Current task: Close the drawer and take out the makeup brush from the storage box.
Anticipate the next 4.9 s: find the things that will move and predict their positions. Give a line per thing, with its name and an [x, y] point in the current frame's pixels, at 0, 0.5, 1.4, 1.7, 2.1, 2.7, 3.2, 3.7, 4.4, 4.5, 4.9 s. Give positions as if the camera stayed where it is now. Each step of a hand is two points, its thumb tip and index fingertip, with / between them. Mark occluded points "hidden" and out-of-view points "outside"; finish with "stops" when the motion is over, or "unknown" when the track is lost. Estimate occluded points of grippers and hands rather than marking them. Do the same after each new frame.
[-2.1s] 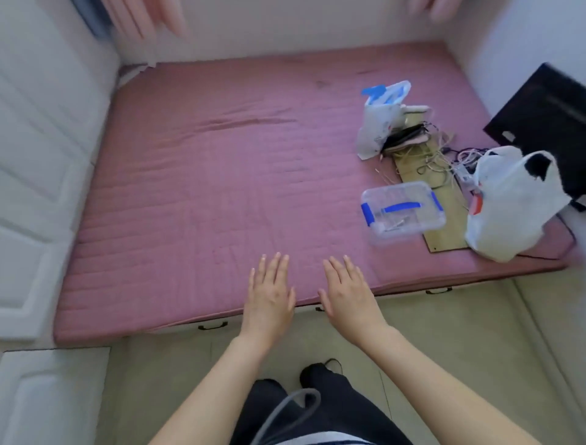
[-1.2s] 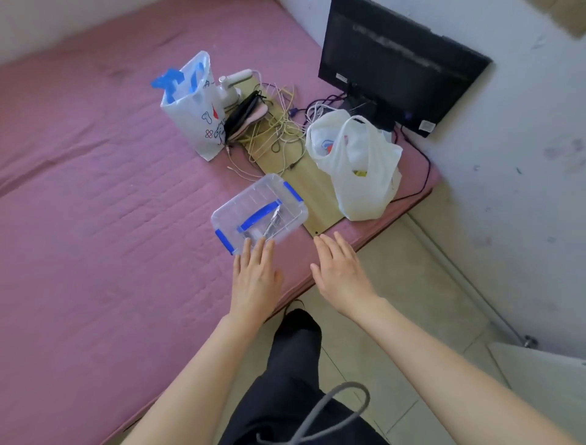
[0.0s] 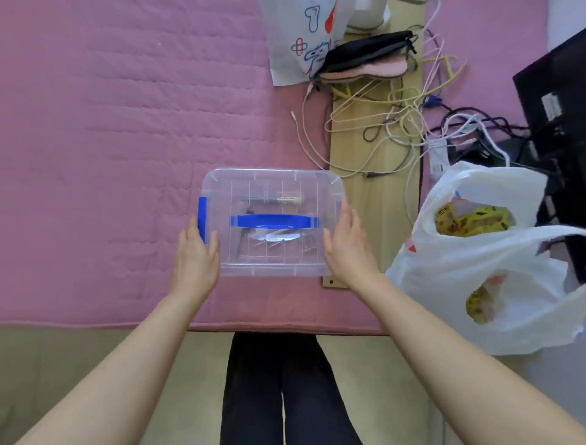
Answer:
clear plastic lid with blue handle: [273, 221] [273, 221] [273, 221] [273, 221] [274, 221] [279, 188] [286, 111] [284, 140] [283, 148] stops
left hand: [212, 232]/[199, 218] [201, 214]/[199, 230] [190, 221]/[197, 214] [213, 221]/[209, 195] [262, 230]/[261, 205] [262, 194]/[265, 179] [269, 114]/[271, 102] [263, 136]/[273, 127] [254, 146]/[266, 141] [252, 143]/[264, 136] [248, 175]/[261, 162]
right hand: [326, 228]/[346, 198] [337, 216]/[347, 193] [355, 222]/[345, 227] [329, 219]/[334, 196] [282, 234]/[287, 211] [289, 196]/[292, 180] [295, 119]/[299, 103] [295, 139]/[292, 131] [304, 143]/[299, 129] [306, 141]/[300, 124] [306, 176]/[298, 158]

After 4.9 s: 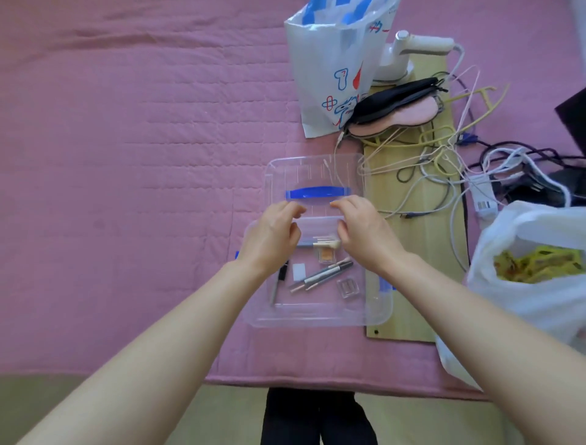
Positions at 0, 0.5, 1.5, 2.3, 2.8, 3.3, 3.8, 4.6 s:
grey cosmetic pencil: [276, 286] hidden hidden [279, 261] [284, 265] [290, 269] [289, 266] [313, 264]
small black lipstick tube: [283, 272] [283, 272] [295, 264] hidden hidden hidden hidden hidden
white cosmetic pencil with dark cap: [325, 273] [325, 273] [325, 273] [321, 283] [322, 277] [324, 270] [327, 256] [334, 261]
left hand: [288, 223]/[300, 210] [281, 279]/[287, 274] [292, 267]/[286, 268] [274, 261]/[271, 259] [289, 273]/[279, 270] [293, 270]/[285, 275] [294, 264]/[293, 272] [322, 258]/[319, 261]
right hand: [345, 221]/[335, 204] [346, 293]/[344, 282] [342, 291]/[339, 283] [334, 267]/[335, 264] [338, 271]/[333, 266] [328, 263]/[324, 258] [341, 255]/[333, 244] [336, 260]/[340, 254]

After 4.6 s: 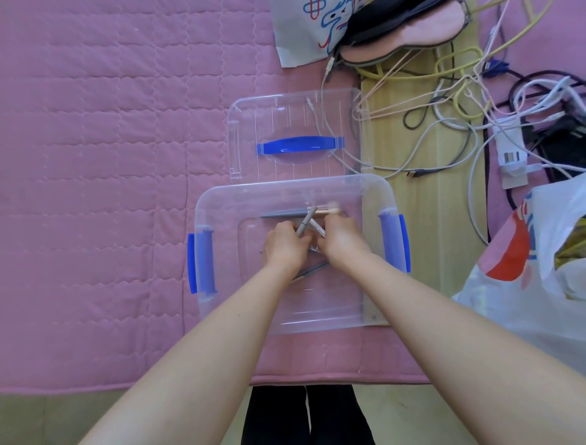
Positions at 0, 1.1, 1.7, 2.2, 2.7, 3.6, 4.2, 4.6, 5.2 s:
grey cosmetic pencil: [297, 237] [126, 370] hidden hidden hidden hidden hidden hidden hidden
white cosmetic pencil with dark cap: [323, 234] [331, 328] hidden hidden hidden hidden hidden hidden hidden
left hand: [308, 233]/[304, 236] [203, 342]/[191, 340] unknown
right hand: [326, 234]/[330, 226] [289, 335]/[277, 350] unknown

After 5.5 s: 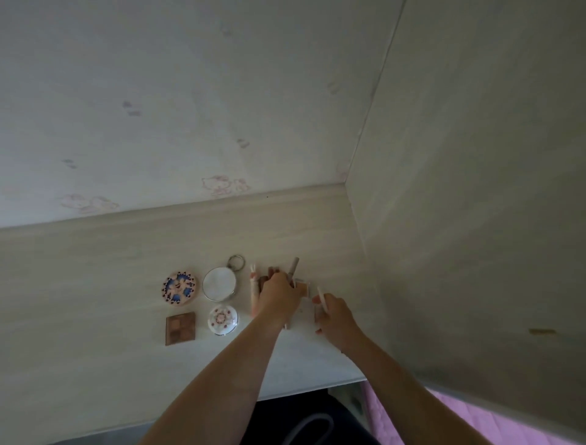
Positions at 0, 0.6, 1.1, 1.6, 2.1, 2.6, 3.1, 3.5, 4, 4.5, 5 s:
grey cosmetic pencil: [288, 278] [291, 277] [288, 279] [321, 289] [334, 284] [336, 284] [336, 284] [336, 284] [336, 284] hidden hidden
small black lipstick tube: hidden hidden hidden [315, 287] [326, 283] [326, 288] [332, 289] [332, 289] [332, 289] hidden hidden
white cosmetic pencil with dark cap: [326, 307] [316, 302] [315, 299] [345, 298] [339, 293] [337, 292] [342, 290] [342, 290] [342, 290] hidden hidden
pinkish-brown eyeshadow in clear square case: [319, 314] [304, 310] [300, 312] [300, 312] [300, 312] [300, 312] [300, 312] [300, 312] [300, 312] hidden hidden
left hand: [299, 284]/[291, 287] [300, 279]/[289, 283] [295, 282]/[285, 285] [323, 289]/[322, 286] [329, 285]/[322, 279] [321, 286]/[316, 280] [316, 288]/[318, 281] [327, 339]/[333, 320] outside outside outside
right hand: [320, 309]/[315, 304] [305, 301]/[308, 309] [306, 297]/[313, 312] [340, 286]/[337, 289] [344, 282]/[343, 281] [342, 283]/[338, 282] [344, 304]/[350, 290] [348, 371]/[368, 348] outside outside unknown

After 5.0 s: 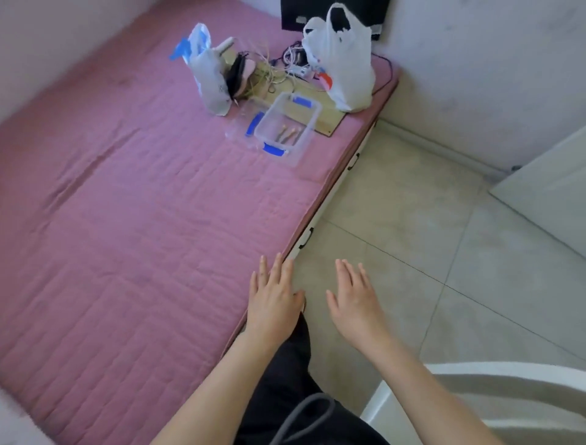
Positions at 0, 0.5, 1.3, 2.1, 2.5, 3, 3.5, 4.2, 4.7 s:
bunch of fluffy grey-handled makeup brushes: [285, 134] [285, 134] [285, 134] [285, 134] [285, 134] [285, 134] [285, 134] [285, 141] [277, 148]
left hand: [301, 285]/[288, 251] [348, 181]/[347, 153] [402, 104]/[390, 84] [342, 66]/[324, 54] [320, 81]/[301, 74] [295, 117]/[280, 115] [287, 139]/[282, 136] [283, 145]/[281, 144] [279, 151]/[281, 155]
right hand: [328, 286]/[341, 255] [380, 182]/[398, 163] [435, 89]/[440, 72] [356, 46]/[349, 32] [329, 64]/[313, 55] [299, 107]/[285, 103] [289, 128]/[279, 129] [287, 132]/[282, 135] [290, 129]/[290, 130]

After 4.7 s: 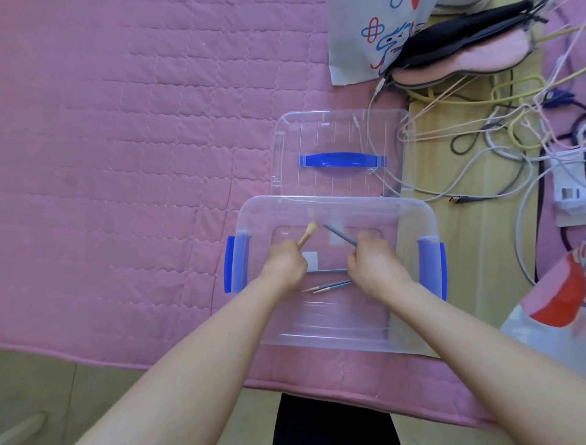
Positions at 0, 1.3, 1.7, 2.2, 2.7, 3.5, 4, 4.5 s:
bunch of fluffy grey-handled makeup brushes: [300, 242] [318, 267] [325, 259] [320, 254] [280, 271] hidden hidden hidden
bunch of slim grey-handled makeup brushes: [332, 286] [332, 286] [332, 286] [348, 294] [392, 304] hidden hidden hidden
left hand: [289, 255]/[294, 256] [319, 275]/[311, 272] [332, 261]/[320, 265] [330, 259]/[329, 266] [284, 280]/[285, 296] unknown
right hand: [358, 253]/[360, 250] [360, 285]/[353, 278] [360, 289]/[354, 280] [367, 291]/[355, 288] [405, 311]/[397, 322] unknown

